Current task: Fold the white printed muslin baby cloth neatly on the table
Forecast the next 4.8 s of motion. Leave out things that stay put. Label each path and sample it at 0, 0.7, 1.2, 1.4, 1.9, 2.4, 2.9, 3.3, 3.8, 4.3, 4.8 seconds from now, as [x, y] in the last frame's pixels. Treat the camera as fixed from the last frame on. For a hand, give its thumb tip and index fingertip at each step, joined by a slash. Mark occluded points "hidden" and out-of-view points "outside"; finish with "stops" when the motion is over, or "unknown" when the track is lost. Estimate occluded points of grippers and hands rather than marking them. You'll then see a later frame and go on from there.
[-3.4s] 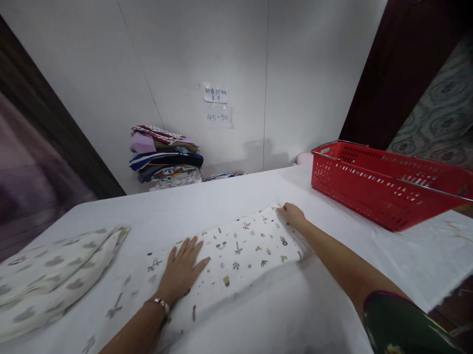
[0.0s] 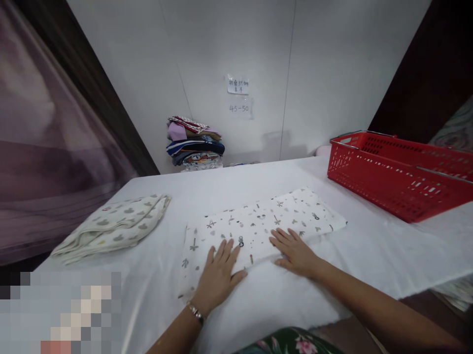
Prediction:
white printed muslin cloth: [260, 229] [261, 230] [260, 231] [262, 225] [278, 221] [281, 214] [291, 214] [297, 208] [297, 208] [272, 222] [273, 225]
left hand: [243, 273]/[241, 247] [209, 245]/[202, 234] [196, 237]/[192, 243] [205, 225]/[208, 227] [251, 222]/[246, 211] [230, 230]/[227, 223] [264, 232]/[259, 227] [286, 238]/[284, 221] [277, 239]/[280, 227] [217, 211]/[212, 211] [252, 228]/[250, 235]
right hand: [276, 262]/[269, 239] [279, 221]/[281, 209] [261, 227]/[262, 213] [239, 230]/[234, 220] [253, 228]/[249, 220] [285, 211]/[273, 197] [320, 204]/[318, 196] [326, 205]/[324, 196] [323, 209]/[328, 208] [303, 255]/[305, 261] [296, 216]/[297, 217]

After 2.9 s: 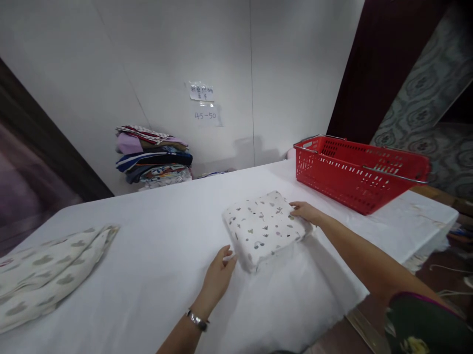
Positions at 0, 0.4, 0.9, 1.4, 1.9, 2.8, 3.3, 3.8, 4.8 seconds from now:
white printed muslin cloth: [265, 227] [268, 221] [268, 221] [242, 243] [244, 245] [222, 253] [194, 237] [186, 261] [187, 257]
left hand: [234, 256]/[230, 248] [258, 259]/[255, 239] [250, 261]/[253, 245] [176, 241]/[172, 239] [219, 255]/[219, 262] [181, 258]/[196, 250] [165, 243]/[168, 247] [142, 271]/[135, 271] [210, 303]/[208, 280]
right hand: [291, 212]/[289, 203] [297, 211]/[295, 201] [295, 216]/[299, 214] [276, 277]/[279, 282] [268, 229]/[271, 228] [256, 230]/[252, 236] [226, 232]/[224, 235] [210, 301]/[208, 299] [225, 216]/[231, 219]

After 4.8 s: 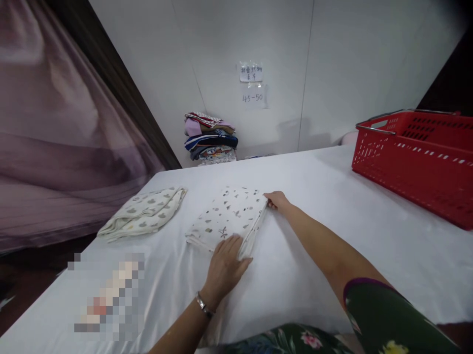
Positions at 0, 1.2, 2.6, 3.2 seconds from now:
white printed muslin cloth: [231, 219] [228, 224] [222, 227] [222, 227]
left hand: [247, 258]/[246, 241] [196, 260]/[199, 251] [191, 247]/[193, 237] [189, 240]/[195, 232]
right hand: [263, 194]/[268, 197] [232, 236]/[232, 225] [222, 231]/[222, 225] [225, 225]/[226, 219]

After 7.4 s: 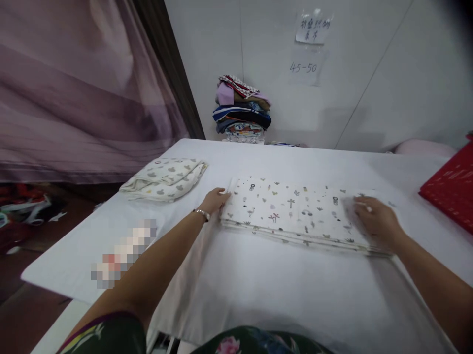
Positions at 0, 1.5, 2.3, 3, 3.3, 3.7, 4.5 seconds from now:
left hand: [232, 194]/[227, 192] [221, 217]/[222, 223] [219, 217]/[218, 225] [220, 218]/[221, 224] [226, 223]/[221, 228] [225, 220]/[222, 225] [221, 220]/[224, 223]

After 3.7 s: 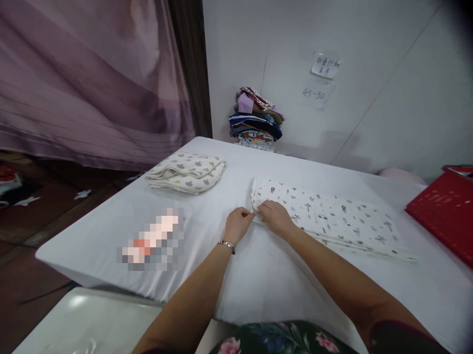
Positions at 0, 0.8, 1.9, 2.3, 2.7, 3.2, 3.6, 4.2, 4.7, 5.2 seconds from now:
left hand: [253, 214]/[250, 218] [252, 213]/[252, 216] [252, 212]/[253, 221] [254, 207]/[251, 215] [257, 200]/[252, 205] [254, 207]/[248, 211] stops
right hand: [261, 213]/[258, 213] [257, 216]/[257, 216] [258, 216]/[257, 216] [263, 222]/[259, 210] [324, 236]/[319, 225] [320, 230]/[317, 232] [318, 228]/[314, 230] [320, 230]/[313, 230] [317, 231]/[313, 232] [324, 233]/[315, 231]

